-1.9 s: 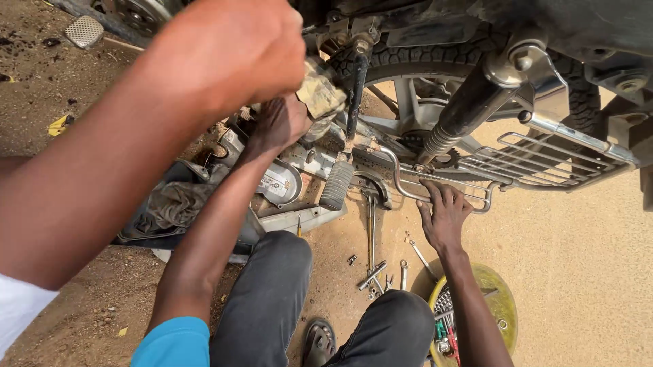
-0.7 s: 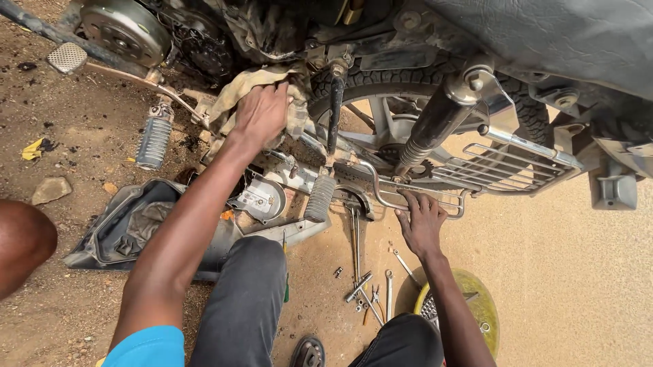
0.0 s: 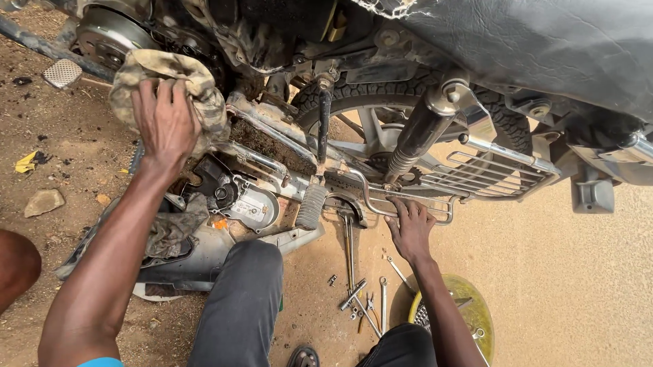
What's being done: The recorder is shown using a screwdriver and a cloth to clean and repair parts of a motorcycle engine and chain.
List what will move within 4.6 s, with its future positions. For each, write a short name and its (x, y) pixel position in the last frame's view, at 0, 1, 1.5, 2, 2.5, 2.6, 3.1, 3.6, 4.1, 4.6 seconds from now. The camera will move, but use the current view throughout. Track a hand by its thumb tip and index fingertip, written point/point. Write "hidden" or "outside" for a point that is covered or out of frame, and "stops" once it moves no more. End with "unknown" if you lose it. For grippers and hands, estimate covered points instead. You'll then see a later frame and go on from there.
checkered beige cloth: (169, 90) (222, 115) (219, 113) (217, 109) (224, 100) (231, 110) (168, 88) (230, 95) (228, 116) (194, 198)
left hand: (187, 102)/(179, 89) (262, 117)/(256, 117) (266, 128)/(252, 110) (266, 121)/(255, 104) (251, 116)/(243, 108) (277, 134)/(267, 114) (149, 91)/(135, 79) (251, 116)/(248, 100) (239, 125)/(216, 114) (213, 214)/(199, 194)

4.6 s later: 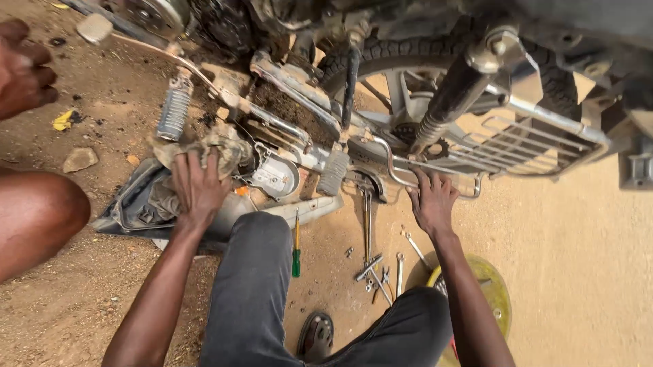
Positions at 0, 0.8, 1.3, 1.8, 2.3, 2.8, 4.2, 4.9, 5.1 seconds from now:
checkered beige cloth: (209, 155) (190, 171) stops
green-handled screwdriver with yellow shaft: (297, 249) (303, 245) (372, 196) (302, 49) (307, 34) (296, 36) (284, 44) (302, 37) (300, 37)
left hand: (227, 174)/(214, 153) (216, 206)/(204, 179) (241, 164)/(230, 141) (289, 102)/(281, 64) (281, 99)/(273, 64) (282, 105)/(276, 68) (282, 101)/(281, 67) (283, 106)/(285, 71) (281, 107)/(284, 70)
right hand: (407, 191)/(414, 171) (301, 255)/(309, 250) (380, 223)/(380, 198) (329, 59)/(317, 43) (325, 49)/(336, 42) (324, 40)/(332, 46) (296, 58)/(296, 43) (334, 39)/(345, 51) (332, 37)/(344, 48)

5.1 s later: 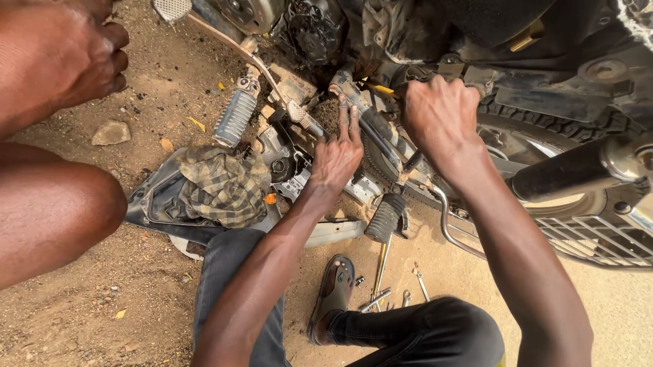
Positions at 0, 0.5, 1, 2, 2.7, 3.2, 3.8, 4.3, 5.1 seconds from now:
green-handled screwdriver with yellow shaft: (396, 94) (396, 91) (380, 87) (394, 97) (386, 76) (359, 35) (357, 31) (345, 48) (335, 43)
left hand: (336, 139)/(349, 105) (340, 138)/(347, 112) (333, 137)/(348, 104) (358, 146)/(349, 105) (303, 83)/(297, 70) (274, 72)/(252, 61) (271, 75)/(253, 63) (266, 73)/(244, 51) (270, 71)/(252, 53)
right hand: (423, 99)/(430, 112) (421, 93)/(429, 105) (407, 88)/(414, 98) (420, 115)/(410, 106) (403, 69)/(422, 69) (362, 22)/(381, 10) (363, 28)/(383, 18) (351, 29)/(370, 22) (346, 42)/(361, 33)

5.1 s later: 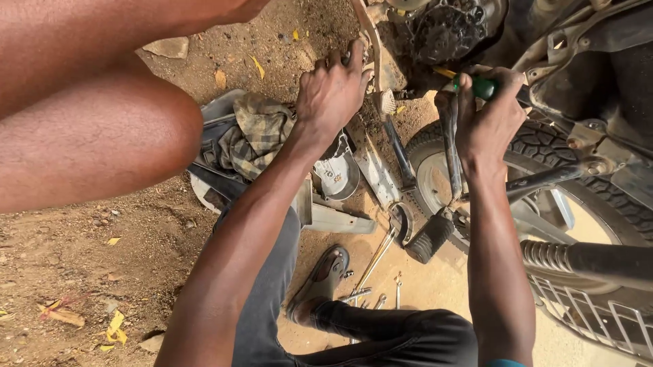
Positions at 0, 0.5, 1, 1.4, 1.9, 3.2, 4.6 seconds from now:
green-handled screwdriver with yellow shaft: (458, 79) (454, 88) (447, 79) (457, 88) (464, 78) (435, 87) (445, 80)
left hand: (366, 70)/(353, 42) (365, 69)/(353, 36) (360, 68)/(352, 38) (358, 68)/(352, 35) (349, 63)/(353, 31) (356, 70)/(347, 40) (350, 63)/(343, 29)
right hand: (470, 83)/(494, 83) (450, 89)/(469, 81) (458, 77)/(483, 77) (460, 86)/(487, 88) (473, 89)/(493, 85) (441, 90)/(465, 86) (460, 68)/(483, 66)

